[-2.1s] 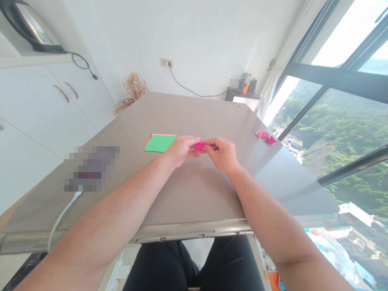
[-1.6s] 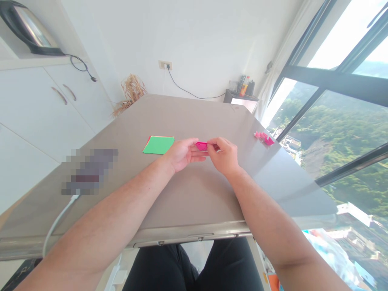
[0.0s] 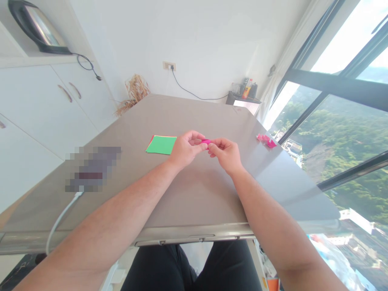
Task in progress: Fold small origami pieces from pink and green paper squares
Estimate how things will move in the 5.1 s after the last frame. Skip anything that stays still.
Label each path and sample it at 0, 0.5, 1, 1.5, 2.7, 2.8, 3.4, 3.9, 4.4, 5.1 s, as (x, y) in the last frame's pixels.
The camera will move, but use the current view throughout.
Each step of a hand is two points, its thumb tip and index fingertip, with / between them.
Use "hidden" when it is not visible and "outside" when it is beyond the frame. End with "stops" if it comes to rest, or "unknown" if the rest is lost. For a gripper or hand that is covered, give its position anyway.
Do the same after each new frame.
left hand: (210, 145)/(204, 140) (210, 144)/(205, 136) (209, 142)/(204, 141) (206, 141)/(201, 142) (212, 150)/(206, 152) (212, 150)/(206, 152) (213, 150)/(207, 153) (216, 152)/(209, 154) (211, 148)/(208, 149) (206, 146)/(203, 145)
right hand: (208, 144)/(208, 145) (208, 145)/(209, 148) (206, 146)/(207, 151) (208, 144)/(209, 149) (210, 145)/(209, 148) (210, 145)/(209, 148) (210, 145)/(210, 147) (212, 144)/(212, 148) (210, 145)/(212, 151) (205, 152)/(209, 155)

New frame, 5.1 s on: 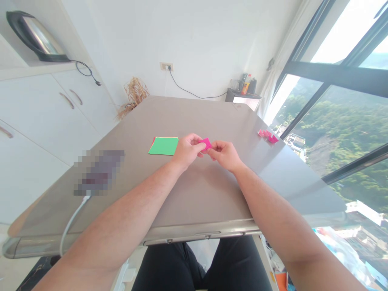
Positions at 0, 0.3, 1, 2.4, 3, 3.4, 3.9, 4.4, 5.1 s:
right hand: (206, 151)/(210, 154) (212, 145)/(214, 144) (212, 147)/(214, 146) (213, 147)/(214, 144) stops

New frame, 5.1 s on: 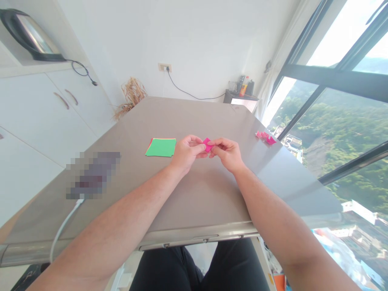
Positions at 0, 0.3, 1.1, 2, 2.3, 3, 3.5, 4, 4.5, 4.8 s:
right hand: (212, 149)/(210, 145) (210, 146)/(211, 145) (209, 145)/(210, 148) (211, 144)/(212, 148) (209, 146)/(210, 148) (210, 144)/(212, 148) (210, 146)/(212, 153) (204, 146)/(206, 144) (209, 149)/(209, 150) (207, 149)/(209, 149)

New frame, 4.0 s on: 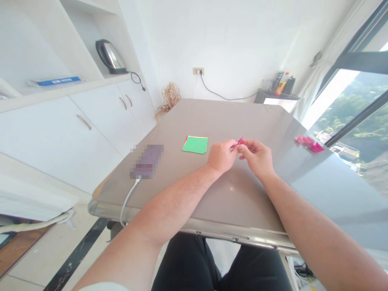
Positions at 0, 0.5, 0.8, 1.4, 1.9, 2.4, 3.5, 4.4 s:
folded bright pink origami paper: (239, 142) (240, 148) (240, 148) (241, 148) (242, 149) (240, 150) (241, 145) (242, 145)
right hand: (238, 145)/(239, 144) (242, 149)/(241, 150) (240, 149)/(242, 149) (242, 148)/(242, 149) (246, 150)/(241, 147) (241, 150)/(240, 149) (242, 147)/(242, 149) (241, 146)/(240, 148)

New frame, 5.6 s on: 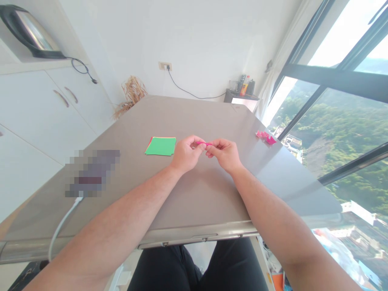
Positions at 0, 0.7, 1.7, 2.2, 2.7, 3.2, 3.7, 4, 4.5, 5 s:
left hand: (205, 145)/(204, 146) (205, 145)/(203, 148) (206, 141)/(206, 145) (207, 142)/(205, 141) (209, 152)/(212, 144) (208, 152)/(213, 146) (207, 151)/(209, 144) (209, 151)/(210, 144) (210, 147)/(206, 140) (210, 147)/(206, 142)

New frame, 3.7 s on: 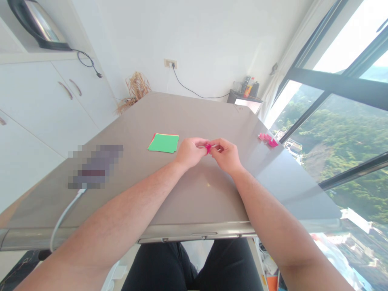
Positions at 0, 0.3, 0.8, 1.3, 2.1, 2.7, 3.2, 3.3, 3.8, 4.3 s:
folded bright pink origami paper: (209, 147) (209, 147) (209, 145) (209, 144) (209, 144) (210, 144) (209, 143) (208, 142) stops
left hand: (210, 150)/(212, 144) (211, 150)/(213, 144) (213, 146)/(209, 139) (213, 147)/(209, 141) (210, 142)/(208, 141) (212, 143)/(210, 141) (210, 141)/(208, 140) (207, 140)/(205, 139) (204, 138)/(203, 137) (204, 139)/(202, 137)

